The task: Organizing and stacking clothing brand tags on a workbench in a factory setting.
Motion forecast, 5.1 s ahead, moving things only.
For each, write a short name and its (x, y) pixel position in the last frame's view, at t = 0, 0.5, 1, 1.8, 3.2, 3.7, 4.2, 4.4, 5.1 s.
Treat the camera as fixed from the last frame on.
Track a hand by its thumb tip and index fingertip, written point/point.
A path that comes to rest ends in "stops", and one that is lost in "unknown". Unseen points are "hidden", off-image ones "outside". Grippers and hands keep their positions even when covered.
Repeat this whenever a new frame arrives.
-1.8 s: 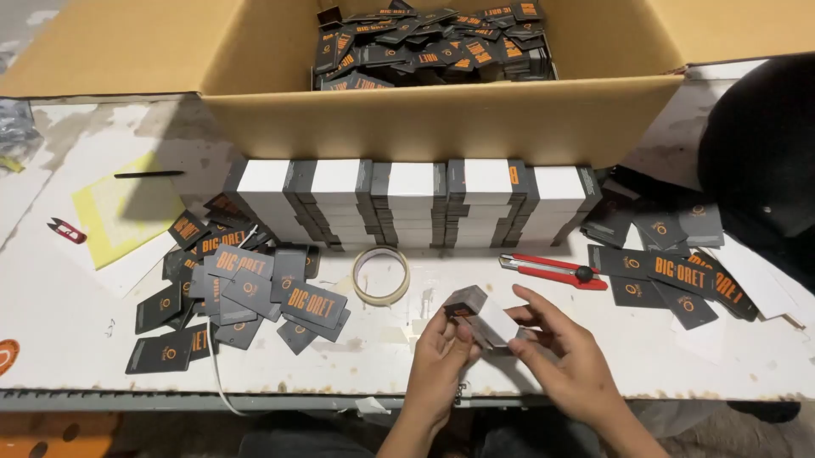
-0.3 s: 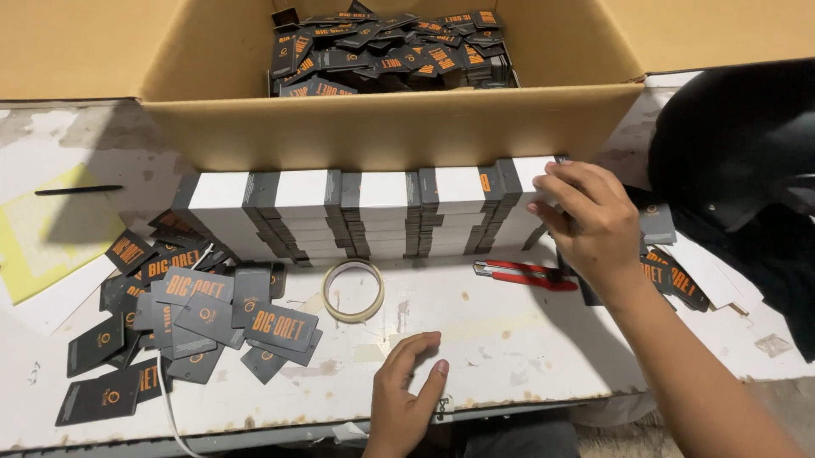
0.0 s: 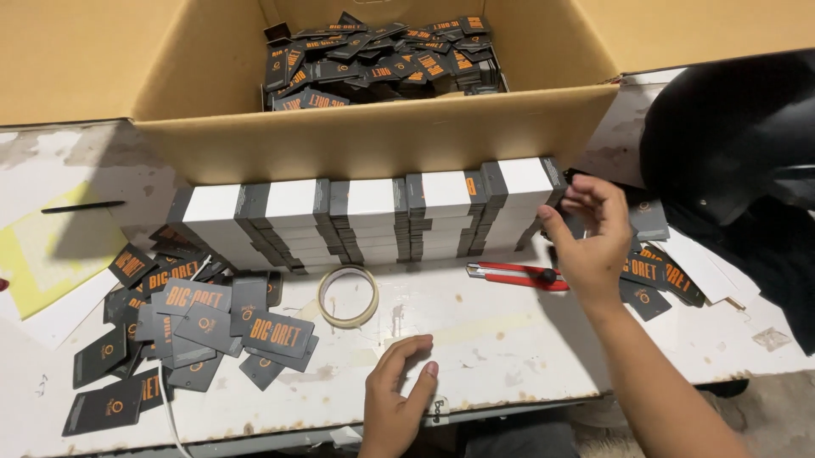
stack of black brand tags: (618, 228) (618, 228) (618, 228) hidden (623, 199) (587, 211) (612, 209) (579, 288) (420, 348)
left hand: (432, 365)/(432, 342) (436, 365)/(436, 344) (439, 366)/(438, 347) (440, 368)/(439, 350) (443, 375)/(439, 354) (450, 371)/(444, 349) (451, 371)/(445, 353) (457, 370)/(458, 340) (443, 353)/(436, 317)
right hand: (545, 207)/(577, 184) (548, 202)/(558, 193) (527, 228)/(598, 183) (617, 211)/(620, 192) (615, 221)/(638, 213) (594, 220)/(598, 208) (608, 214)/(606, 209) (573, 300)/(575, 265) (424, 387)/(402, 290)

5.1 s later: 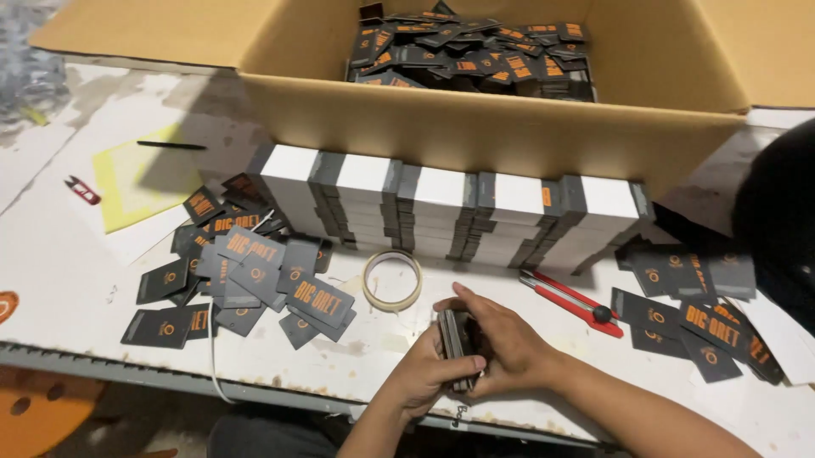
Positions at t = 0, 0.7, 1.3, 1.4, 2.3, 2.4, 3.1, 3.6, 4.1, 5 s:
stack of black brand tags: (456, 349) (465, 353) (466, 360) (457, 349) (442, 341) (442, 339) (432, 332) (453, 345) (426, 325) (433, 326)
bunch of black brand tags: (655, 270) (655, 270) (655, 270) (655, 270) (674, 234) (646, 245) (767, 220) (511, 308) (516, 295) (527, 289)
left hand: (481, 360)/(479, 322) (477, 343)/(476, 317) (481, 366)/(478, 342) (466, 355)/(474, 342) (452, 339)/(466, 328) (454, 340)/(466, 329) (438, 320)/(452, 317) (449, 334)/(480, 318) (447, 322)/(442, 299) (457, 329)/(446, 304)
right hand: (454, 388)/(455, 286) (471, 424)/(448, 302) (468, 374)/(459, 318) (506, 425)/(472, 302) (664, 241)/(668, 247) (632, 242)/(637, 240) (766, 221)/(776, 200) (510, 315)/(498, 303) (501, 299)/(500, 290) (513, 296)/(509, 281)

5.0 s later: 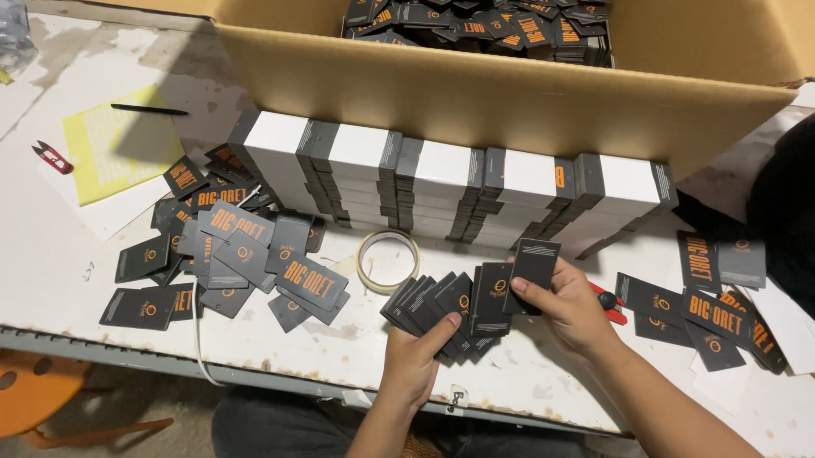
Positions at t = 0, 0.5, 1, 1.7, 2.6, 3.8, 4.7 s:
stack of black brand tags: (430, 313) (429, 314) (429, 314) (427, 313) (413, 310) (430, 319) (430, 314)
bunch of black brand tags: (531, 276) (538, 272) (530, 275) (500, 334) hidden hidden hidden
left hand: (456, 317)/(445, 290) (457, 319)/(445, 290) (455, 318)/(445, 292) (441, 311)/(440, 301) (410, 304)/(403, 332) (429, 304)/(447, 300) (439, 302)/(439, 303)
right hand: (516, 283)/(512, 266) (520, 279)/(521, 264) (511, 285)/(514, 269) (478, 345)/(468, 324) (550, 295)/(556, 296) (524, 292)/(549, 276) (472, 317)/(470, 301)

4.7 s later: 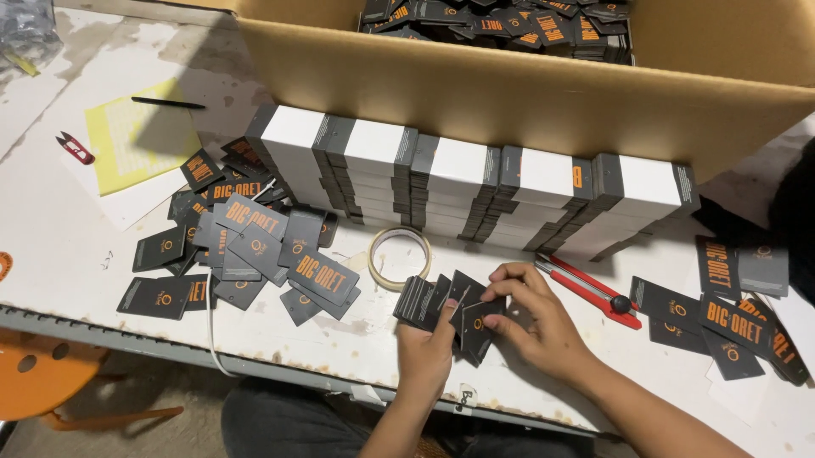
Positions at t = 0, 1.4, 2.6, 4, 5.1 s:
stack of black brand tags: (443, 313) (457, 309) (466, 317) stops
left hand: (452, 301)/(451, 302) (468, 314)/(459, 296) (482, 311)/(471, 310) (471, 305)/(469, 305) (480, 318)/(476, 314)
right hand: (486, 317)/(484, 301) (507, 285)/(496, 279) (522, 291)/(504, 275) (504, 308)/(480, 292) (535, 280)/(527, 261)

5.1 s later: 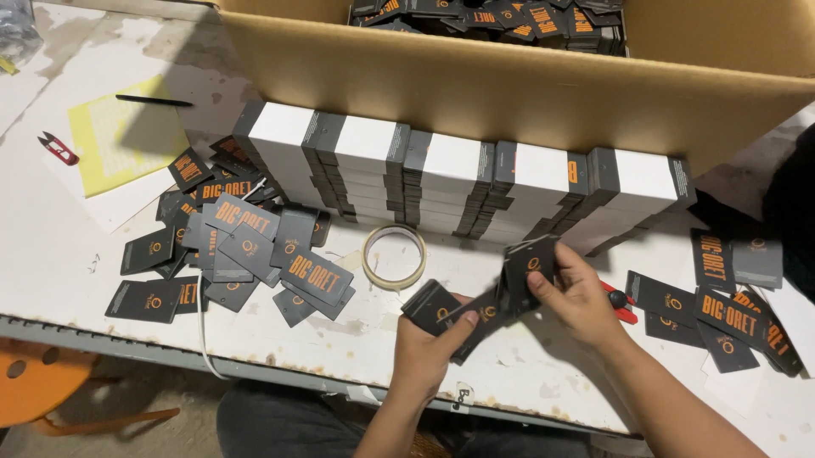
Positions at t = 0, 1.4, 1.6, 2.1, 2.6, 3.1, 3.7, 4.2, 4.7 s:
stack of black brand tags: (461, 313) (455, 305) (442, 312) (461, 316) (454, 315) (456, 307) (471, 307) (478, 312) (471, 337)
left hand: (473, 316)/(469, 312) (440, 295)/(422, 329) (417, 292)/(455, 289) (468, 317)/(452, 301) (463, 310)/(449, 302) (461, 306)/(450, 303) (470, 304)/(475, 320) (487, 331)/(475, 272) (504, 369)/(480, 289)
right hand: (528, 276)/(520, 257) (495, 310)/(488, 272) (522, 301)/(526, 271) (512, 314)/(500, 293) (523, 333)/(510, 327) (494, 305)/(481, 276) (497, 308)/(478, 283) (489, 333)/(477, 263) (494, 384)/(475, 301)

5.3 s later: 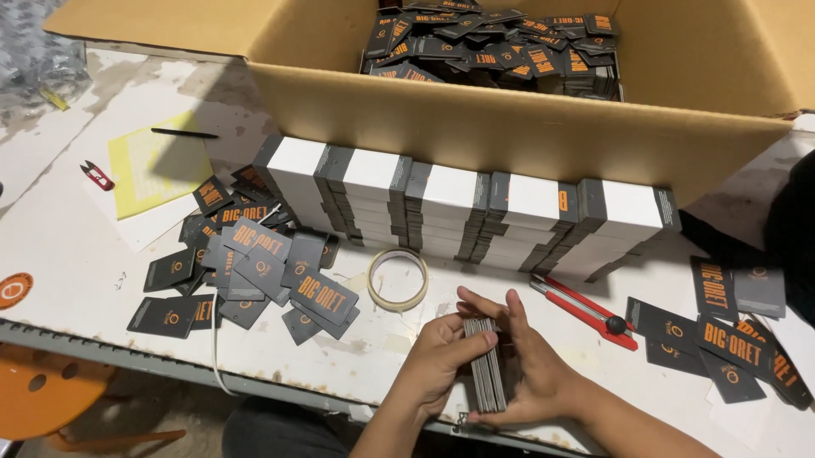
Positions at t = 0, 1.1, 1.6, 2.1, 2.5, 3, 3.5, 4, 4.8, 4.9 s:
stack of black brand tags: (485, 364) (496, 359) (493, 352) (488, 362) (471, 357) (443, 345) (449, 347) stops
small bunch of black and orange tags: (731, 343) (731, 343) (731, 343) (731, 343) (731, 343) (731, 343) (758, 348) (737, 287) (702, 273) (767, 277)
left hand: (496, 336)/(495, 314) (511, 352)/(511, 330) (515, 383)/(512, 353) (516, 374)/(512, 333) (498, 361)/(491, 313) (457, 329)/(454, 318) (456, 330)/(463, 322) (463, 330)/(467, 319) stops
right hand: (469, 422)/(511, 292) (483, 410)/(519, 274) (493, 422)/(520, 273) (477, 411)/(502, 284) (481, 435)/(466, 304) (693, 381)/(655, 349) (761, 357)/(782, 357) (718, 288)/(742, 283) (708, 294)/(723, 292) (759, 292)/(765, 282)

